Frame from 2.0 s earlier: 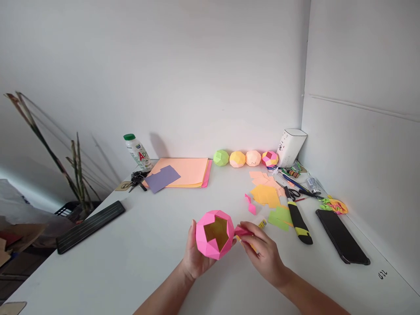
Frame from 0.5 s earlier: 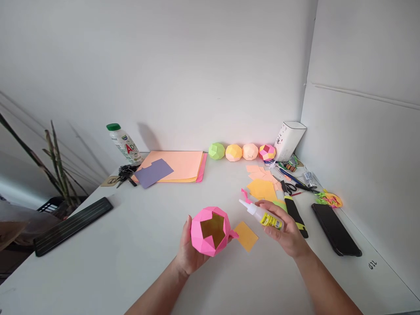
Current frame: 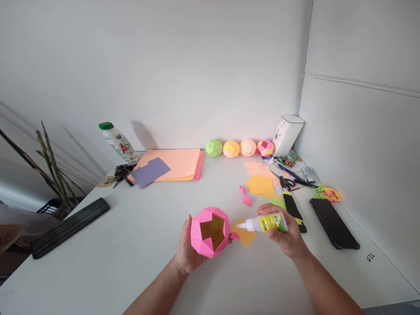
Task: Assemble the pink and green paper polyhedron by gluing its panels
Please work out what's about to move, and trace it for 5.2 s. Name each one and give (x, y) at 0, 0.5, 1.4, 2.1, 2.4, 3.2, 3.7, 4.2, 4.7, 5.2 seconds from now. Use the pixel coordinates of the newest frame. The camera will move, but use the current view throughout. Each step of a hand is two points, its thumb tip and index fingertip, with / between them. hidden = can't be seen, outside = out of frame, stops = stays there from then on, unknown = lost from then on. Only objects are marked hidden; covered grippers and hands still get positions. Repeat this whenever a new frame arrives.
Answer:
pink and green paper polyhedron: (210, 232) (215, 237) (216, 238) (216, 239) (217, 239) (217, 240) (216, 239) (217, 240) (222, 240) (224, 242)
small folded pink paper panel: (235, 236) (239, 245) (239, 246) (240, 245) (240, 245) (240, 246) (239, 245) (239, 242) hidden hidden
glue bottle with yellow label: (265, 223) (263, 231) (262, 234) (263, 234) (263, 234) (263, 234) (263, 234) (270, 229) (273, 248) (270, 256)
left hand: (194, 213)/(222, 217) (199, 215)/(228, 224) (202, 215)/(230, 225) (202, 217)/(231, 227) (201, 217)/(231, 226) (202, 216)/(231, 226) (200, 216)/(229, 226) (201, 217)/(230, 226) (209, 225)/(230, 225) (214, 232)/(227, 225)
right hand: (269, 230)/(263, 217) (260, 239)/(257, 228) (257, 243)/(255, 231) (256, 243)/(256, 233) (255, 243)/(256, 234) (255, 242)/(255, 232) (256, 242)/(256, 233) (272, 227)/(266, 224) (272, 266)/(268, 235) (263, 281)/(264, 242)

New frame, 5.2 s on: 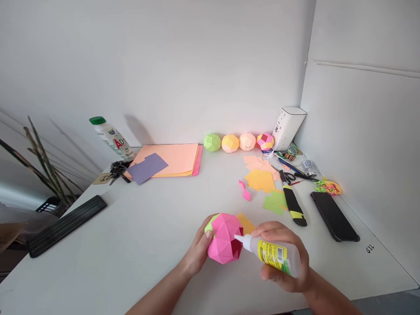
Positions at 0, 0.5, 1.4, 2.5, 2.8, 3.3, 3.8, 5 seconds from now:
pink and green paper polyhedron: (224, 238) (224, 239) (225, 241) (226, 243) (227, 243) (227, 242) (227, 243) (216, 234)
glue bottle with yellow label: (272, 254) (273, 257) (273, 262) (275, 269) (275, 268) (271, 265) (275, 257) (283, 225)
left hand: (213, 228)/(227, 221) (213, 227)/(229, 223) (213, 227)/(230, 226) (214, 227)/(231, 229) (214, 227)/(231, 229) (214, 226)/(232, 227) (214, 228)/(232, 228) (199, 214)/(229, 220)
right hand: (264, 278)/(265, 239) (260, 279)/(265, 239) (258, 276)/(265, 244) (260, 277)/(265, 249) (260, 274)/(265, 249) (257, 284)/(263, 248) (274, 287)/(266, 244) (298, 218)/(278, 215)

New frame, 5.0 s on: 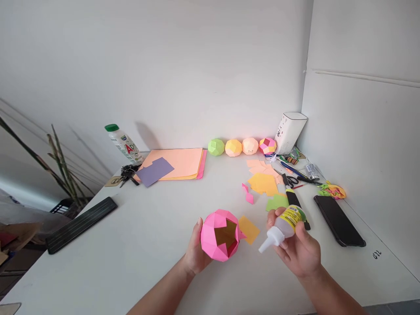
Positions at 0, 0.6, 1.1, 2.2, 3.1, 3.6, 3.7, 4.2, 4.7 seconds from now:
pink and green paper polyhedron: (220, 235) (221, 236) (225, 238) (226, 242) stops
glue bottle with yellow label: (284, 226) (278, 248) (271, 257) (265, 262) (264, 264) (266, 268) (266, 267) (266, 263) (266, 261)
left hand: (203, 215)/(233, 222) (205, 215)/(233, 227) (210, 216)/(237, 226) (214, 217)/(240, 231) (214, 216)/(240, 231) (213, 215)/(239, 228) (214, 215)/(240, 229) stops
right hand: (298, 219)/(279, 216) (277, 263)/(271, 236) (266, 276)/(260, 244) (263, 290)/(258, 250) (264, 294)/(258, 251) (265, 300)/(258, 254) (266, 300)/(259, 254) (265, 294)/(260, 251) (266, 290)/(258, 250)

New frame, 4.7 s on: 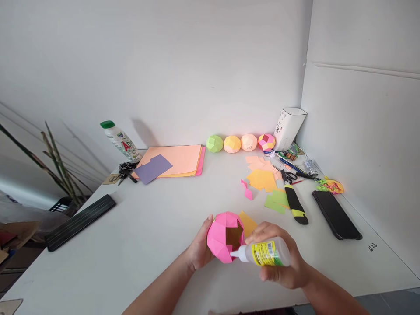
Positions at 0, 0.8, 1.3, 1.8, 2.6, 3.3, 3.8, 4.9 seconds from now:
pink and green paper polyhedron: (226, 237) (198, 211) (201, 210) (204, 213) (207, 216) (213, 224) (213, 225) (211, 227)
small folded pink paper panel: hidden (221, 213) (223, 212) (226, 216) (228, 219) (235, 226) (237, 228) (239, 228)
glue bottle with yellow label: hidden (257, 210) (249, 207) (258, 201) stops
small orange paper square: (248, 223) (248, 223) (248, 223) (244, 226) (272, 194) stops
left hand: (213, 212)/(240, 228) (181, 196)/(209, 197) (186, 195)/(211, 198) (189, 198)/(213, 201) (192, 199)/(216, 202) (198, 204)/(225, 210) (198, 204)/(225, 212) (195, 208)/(223, 216)
right hand: (264, 282)/(256, 244) (259, 212)/(259, 209) (254, 217)/(249, 222) (255, 222)/(256, 227) (283, 196)/(279, 199) (240, 227)/(241, 222) (239, 230)/(239, 233) (239, 231)/(238, 227)

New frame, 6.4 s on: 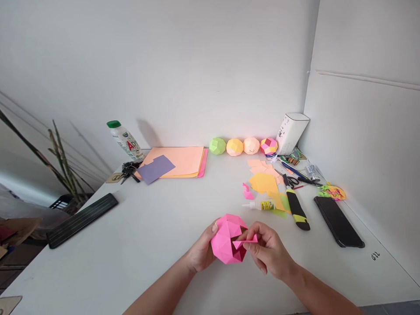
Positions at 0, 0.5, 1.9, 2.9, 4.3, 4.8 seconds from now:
small folded pink paper panel: (243, 242) (243, 246) (245, 247) (243, 248) (242, 245) (241, 251)
right hand: (244, 240)/(250, 244) (243, 243)/(248, 246) (242, 246)/(253, 248) (243, 248)/(238, 255) (240, 246)/(233, 249) (238, 251)/(233, 252)

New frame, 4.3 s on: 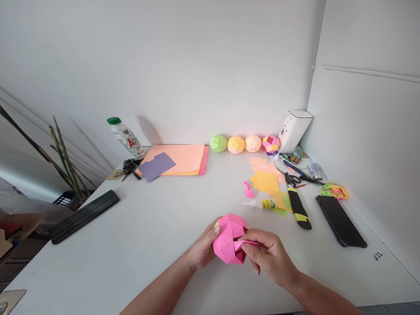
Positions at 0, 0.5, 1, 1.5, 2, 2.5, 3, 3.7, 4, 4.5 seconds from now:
right hand: (241, 245)/(234, 248) (239, 249)/(234, 251) (252, 250)/(249, 248) (250, 243)/(240, 244) (241, 245)/(240, 254) (242, 243)/(241, 251) (242, 243)/(244, 254) (242, 240)/(243, 252) (242, 240)/(241, 251) (245, 235)/(246, 244)

